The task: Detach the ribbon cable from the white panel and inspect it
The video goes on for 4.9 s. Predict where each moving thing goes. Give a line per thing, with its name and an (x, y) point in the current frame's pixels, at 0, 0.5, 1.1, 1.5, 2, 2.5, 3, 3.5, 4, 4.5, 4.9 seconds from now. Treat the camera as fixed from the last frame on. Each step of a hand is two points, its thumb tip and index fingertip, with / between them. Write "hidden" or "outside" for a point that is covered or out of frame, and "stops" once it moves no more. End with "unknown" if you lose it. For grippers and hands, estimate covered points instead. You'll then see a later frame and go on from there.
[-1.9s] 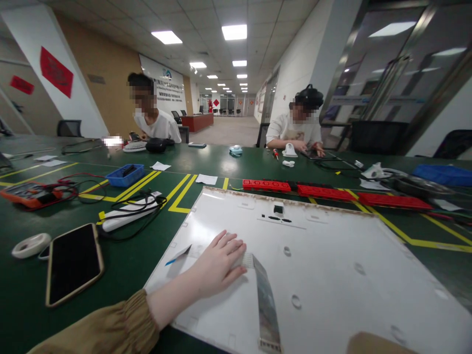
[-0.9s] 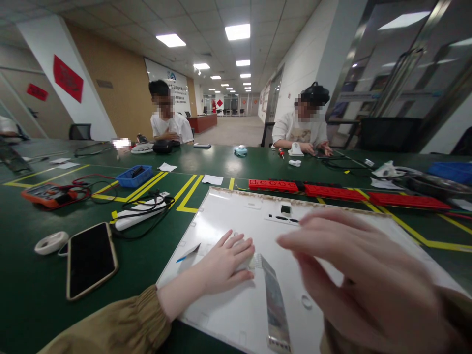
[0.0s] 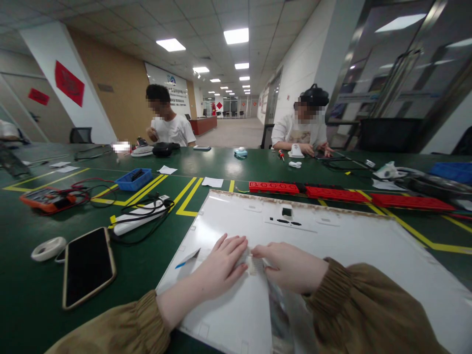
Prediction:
left hand: (245, 266)/(251, 245) (243, 265)/(254, 254) (242, 266)/(253, 262) (241, 267)/(252, 262) (241, 271)/(255, 261) (244, 280)/(252, 277) (246, 290)/(256, 285) stops
right hand: (270, 265)/(254, 259) (265, 263)/(254, 262) (265, 257)/(250, 251) (263, 253)/(249, 246) (265, 259)/(250, 259) (266, 256)/(250, 256) (267, 257)/(250, 255) (261, 265)/(246, 265) (262, 262)/(244, 249) (268, 270)/(251, 259) (262, 267)/(248, 257)

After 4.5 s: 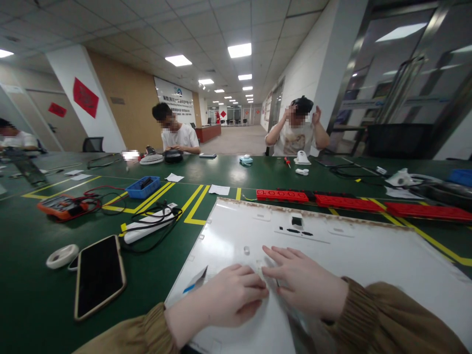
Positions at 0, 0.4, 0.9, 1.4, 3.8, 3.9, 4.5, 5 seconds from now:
flat silver-white ribbon cable: (270, 283) (270, 283) (270, 283) (270, 283) (242, 285) (249, 270) (301, 265) (312, 236)
left hand: (258, 305)/(270, 300) (258, 305)/(270, 300) (259, 306)/(275, 303) (260, 303)/(276, 300) (208, 241)/(205, 252) (210, 244)/(208, 254) (252, 297)/(246, 304) (240, 242)/(235, 268)
right hand: (282, 285)/(263, 272) (275, 281)/(259, 269) (282, 274)/(268, 265) (272, 279)/(258, 268) (256, 290)/(261, 306) (274, 272)/(275, 287) (319, 240)/(298, 235) (356, 239)/(317, 224)

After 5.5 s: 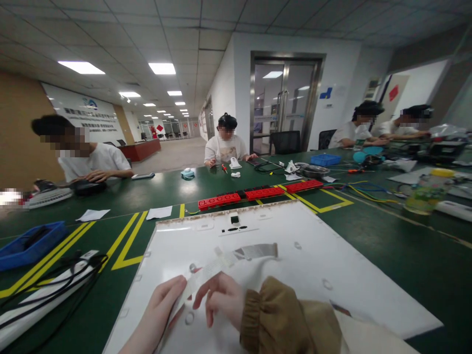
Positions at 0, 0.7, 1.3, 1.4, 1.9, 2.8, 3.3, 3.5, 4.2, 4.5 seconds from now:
flat silver-white ribbon cable: (221, 263) (242, 251) (241, 252) (240, 253) (238, 256) (258, 268) (259, 270) (260, 270) (262, 267) (262, 266)
left hand: (188, 278)/(188, 299) (190, 283)/(200, 283) (197, 282)/(196, 288) (193, 277)/(193, 285) (169, 265)/(182, 274) (190, 284)/(196, 290) (195, 295)/(198, 297) (197, 301)/(200, 302) (198, 309)/(202, 312) (198, 312)/(201, 314)
right hand: (206, 297)/(196, 277) (224, 258)/(222, 254) (226, 256)/(226, 243) (223, 260)/(222, 247) (220, 266)/(217, 252) (208, 279)/(210, 279) (211, 279)/(216, 284) (212, 281)/(216, 286) stops

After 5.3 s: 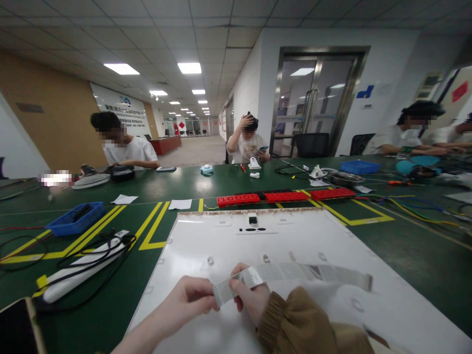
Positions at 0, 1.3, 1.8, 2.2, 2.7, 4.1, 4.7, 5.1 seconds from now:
flat silver-white ribbon cable: (282, 271) (274, 279) (282, 279) (284, 279) (275, 272) stops
left hand: (219, 302)/(220, 310) (220, 302)/(211, 314) (213, 281)/(207, 296) (218, 290)/(211, 302) (203, 269)/(203, 280) (222, 320)/(227, 309) (220, 302)/(223, 307) (221, 307)/(228, 297)
right hand: (233, 280)/(233, 282) (214, 293)/(221, 303) (225, 279)/(229, 290) (226, 278)/(229, 289) (231, 267)/(236, 292) (228, 277)/(226, 286) stops

